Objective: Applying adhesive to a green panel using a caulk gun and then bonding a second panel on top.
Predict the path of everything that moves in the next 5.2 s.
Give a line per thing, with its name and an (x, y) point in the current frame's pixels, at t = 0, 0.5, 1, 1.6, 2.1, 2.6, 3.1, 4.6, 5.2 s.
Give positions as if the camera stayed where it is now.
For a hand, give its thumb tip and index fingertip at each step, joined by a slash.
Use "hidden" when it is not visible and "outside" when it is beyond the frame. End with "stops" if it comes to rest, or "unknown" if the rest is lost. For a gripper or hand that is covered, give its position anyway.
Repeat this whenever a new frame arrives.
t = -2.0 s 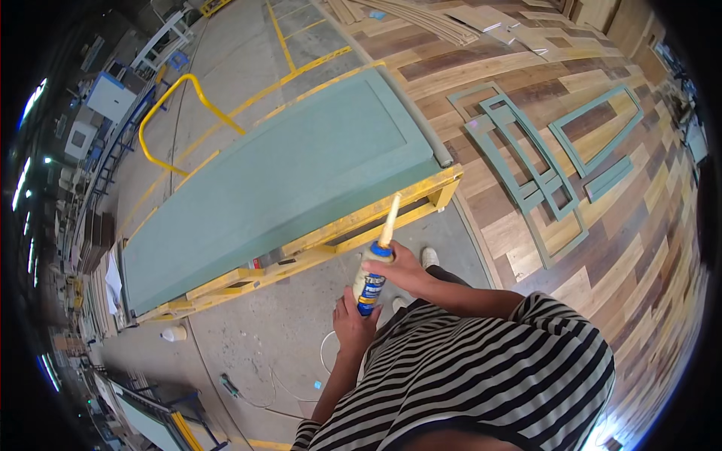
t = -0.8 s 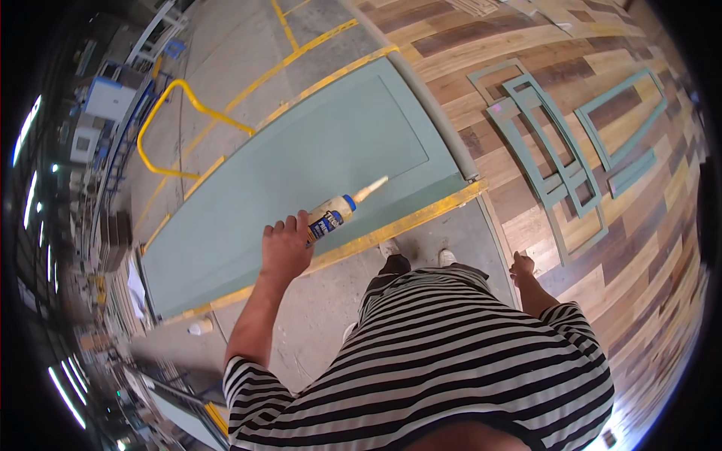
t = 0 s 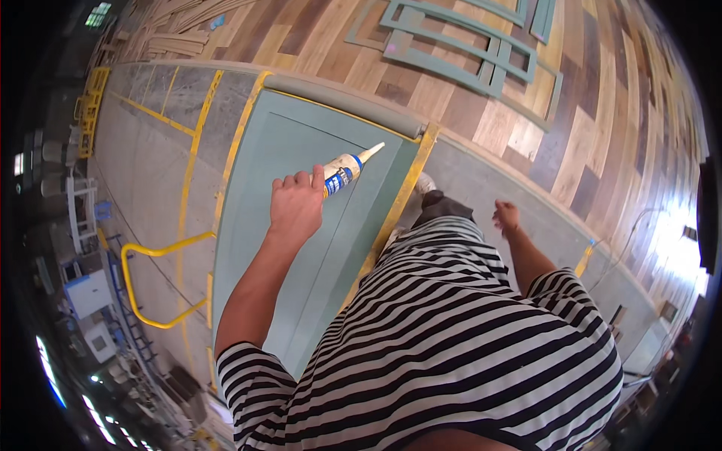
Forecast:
glue bottle with blue label and long nozzle: (336, 176) (347, 159) (346, 155) (346, 155) (345, 154) (345, 156) (346, 158) (348, 162) (351, 165)
left hand: (310, 201)/(315, 171) (317, 185)/(326, 149) (311, 174)/(325, 146) (311, 173)/(326, 145) (311, 170)/(325, 146) (311, 173)/(324, 148) (313, 178)/(322, 151) (322, 189)/(329, 153) (327, 192)/(332, 156)
right hand: (495, 201)/(494, 206) (480, 172)/(480, 177) stops

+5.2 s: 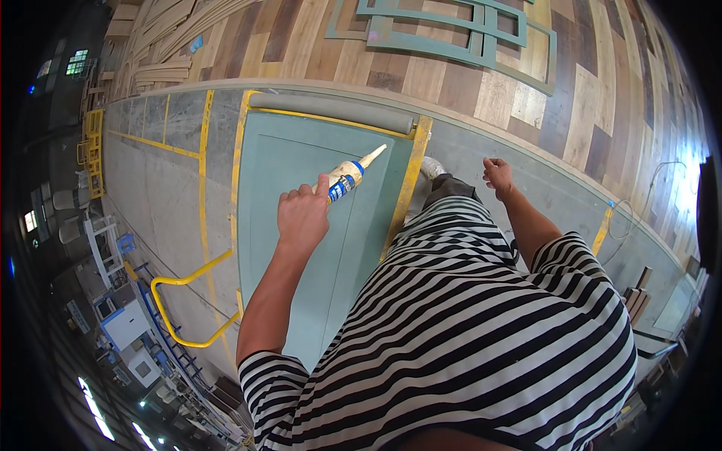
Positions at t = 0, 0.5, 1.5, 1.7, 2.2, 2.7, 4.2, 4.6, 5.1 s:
glue bottle with blue label and long nozzle: (342, 182) (343, 182) (338, 188) (326, 194) (317, 182) (294, 190) (254, 169) (248, 170) (238, 161)
left hand: (323, 212)/(321, 177) (326, 213)/(321, 180) (322, 218)/(316, 187) (313, 224)/(306, 193) (310, 212)/(297, 184) (291, 218)/(277, 196) (252, 191)/(242, 181) (245, 190)/(236, 181) (236, 179)/(229, 173)
right hand: (483, 159)/(485, 162) (483, 156)/(484, 160) (481, 156)/(482, 161) (483, 158)/(484, 162) (484, 154)/(485, 158) (482, 151)/(483, 155) (490, 143)/(491, 148) (489, 137)/(490, 143) (492, 128)/(494, 134)

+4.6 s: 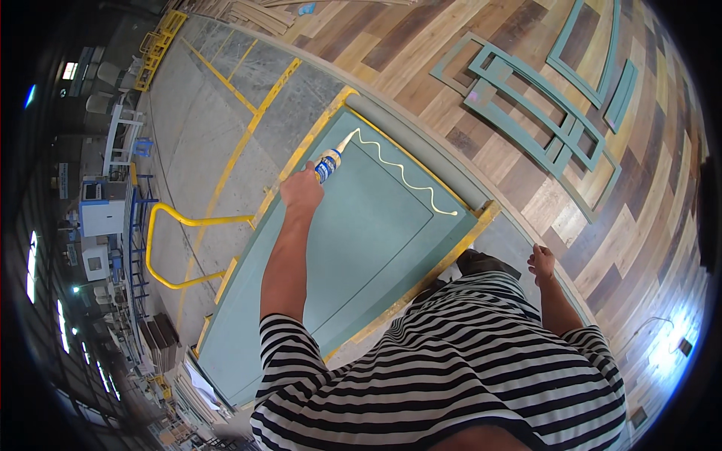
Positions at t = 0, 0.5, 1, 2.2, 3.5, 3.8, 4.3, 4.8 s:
glue bottle with blue label and long nozzle: (326, 167) (319, 152) (308, 185) (284, 222) (258, 269) (254, 267) (252, 288) (245, 294)
left hand: (313, 184)/(308, 170) (309, 168)/(304, 158) (297, 202)/(292, 189) (280, 238)/(274, 231) (255, 282)/(252, 276) (252, 280)/(248, 275) (251, 302)/(247, 297) (245, 308)/(241, 303)
right hand: (535, 244)/(533, 248) (541, 238)/(539, 242) (529, 236)/(528, 239) (534, 225)/(535, 228) (490, 288)/(492, 288) (484, 288)/(487, 288) (469, 265)/(473, 265) (470, 260)/(474, 260)

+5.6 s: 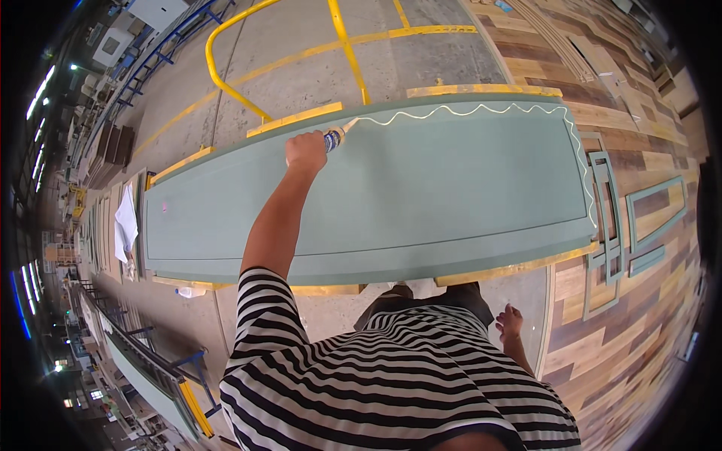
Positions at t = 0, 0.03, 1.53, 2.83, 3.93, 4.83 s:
glue bottle with blue label and long nozzle: (331, 140) (328, 141) (278, 167) (230, 176) (208, 184) (193, 191)
left hand: (314, 152)/(314, 146) (312, 154)/(312, 147) (265, 182)/(263, 173) (219, 187)/(220, 179) (199, 196)/(199, 190) (184, 200)/(186, 193)
right hand: (509, 304)/(506, 307) (506, 306)/(503, 309) (485, 279)/(484, 282) (421, 310)/(423, 311) (413, 291)/(416, 293) (337, 327)/(341, 329)

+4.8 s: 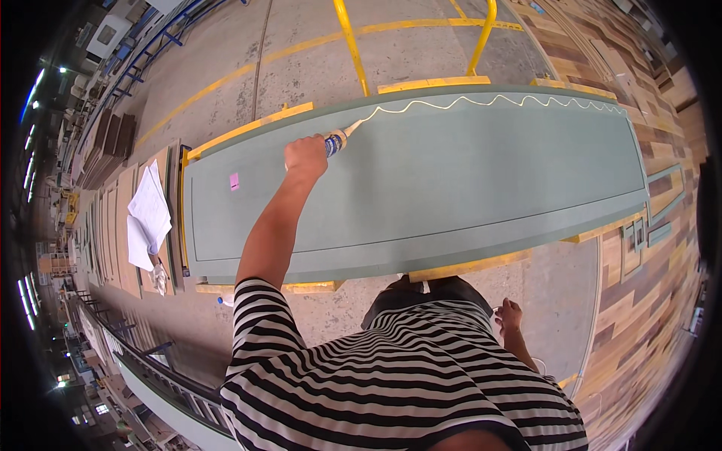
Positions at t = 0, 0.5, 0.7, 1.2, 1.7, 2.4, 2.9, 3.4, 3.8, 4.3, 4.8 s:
glue bottle with blue label and long nozzle: (333, 143) (312, 139) (307, 143) (287, 157) (266, 151) (247, 169) (234, 167) (229, 176) (219, 170) (210, 176) (199, 178)
left hand: (315, 155)/(314, 146) (297, 152)/(295, 143) (291, 157)/(290, 149) (272, 171)/(271, 163) (252, 163)/(252, 155) (234, 183)/(234, 175) (224, 181)/(222, 174) (218, 188)/(216, 182) (209, 183)/(208, 177) (198, 187)/(200, 181) (189, 189)/(191, 182)
right hand: (506, 298)/(503, 300) (507, 287)/(504, 289) (505, 281)/(503, 284) (500, 259)/(499, 262) (467, 288)/(466, 291) (444, 293)/(444, 295) (444, 282)/(444, 285) (438, 271)/(439, 273) (431, 274)/(433, 276) (387, 311)/(389, 312) (383, 306)/(386, 307)

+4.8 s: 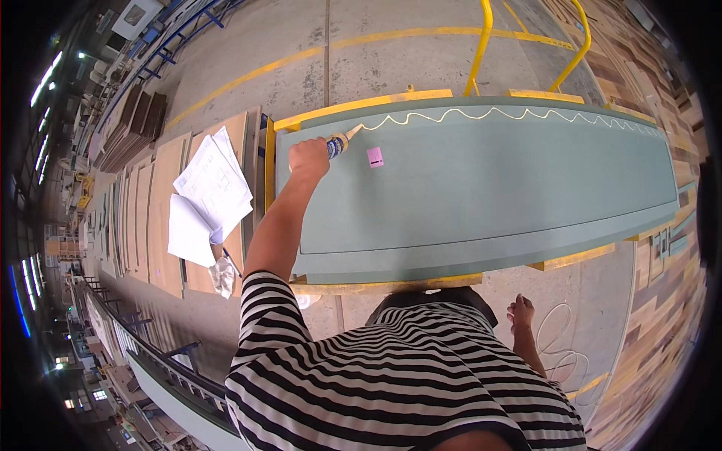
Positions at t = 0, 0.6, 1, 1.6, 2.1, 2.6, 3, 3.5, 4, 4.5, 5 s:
glue bottle with blue label and long nozzle: (334, 145) (318, 154) (309, 154) (294, 154) (283, 155) (275, 166) (267, 162) (264, 167) (267, 187) (268, 200) (266, 212)
left hand: (317, 157)/(317, 149) (303, 164)/(302, 158) (294, 162)/(293, 157) unknown
right hand: (519, 294)/(517, 296) (510, 298)/(508, 301) (516, 283)/(513, 285) (507, 287)/(505, 289) (507, 284)/(505, 286) (504, 280)/(503, 282) (506, 279)/(505, 281) (507, 277)/(505, 279) (503, 272)/(503, 274) (507, 269)/(506, 272) (505, 263)/(505, 266)

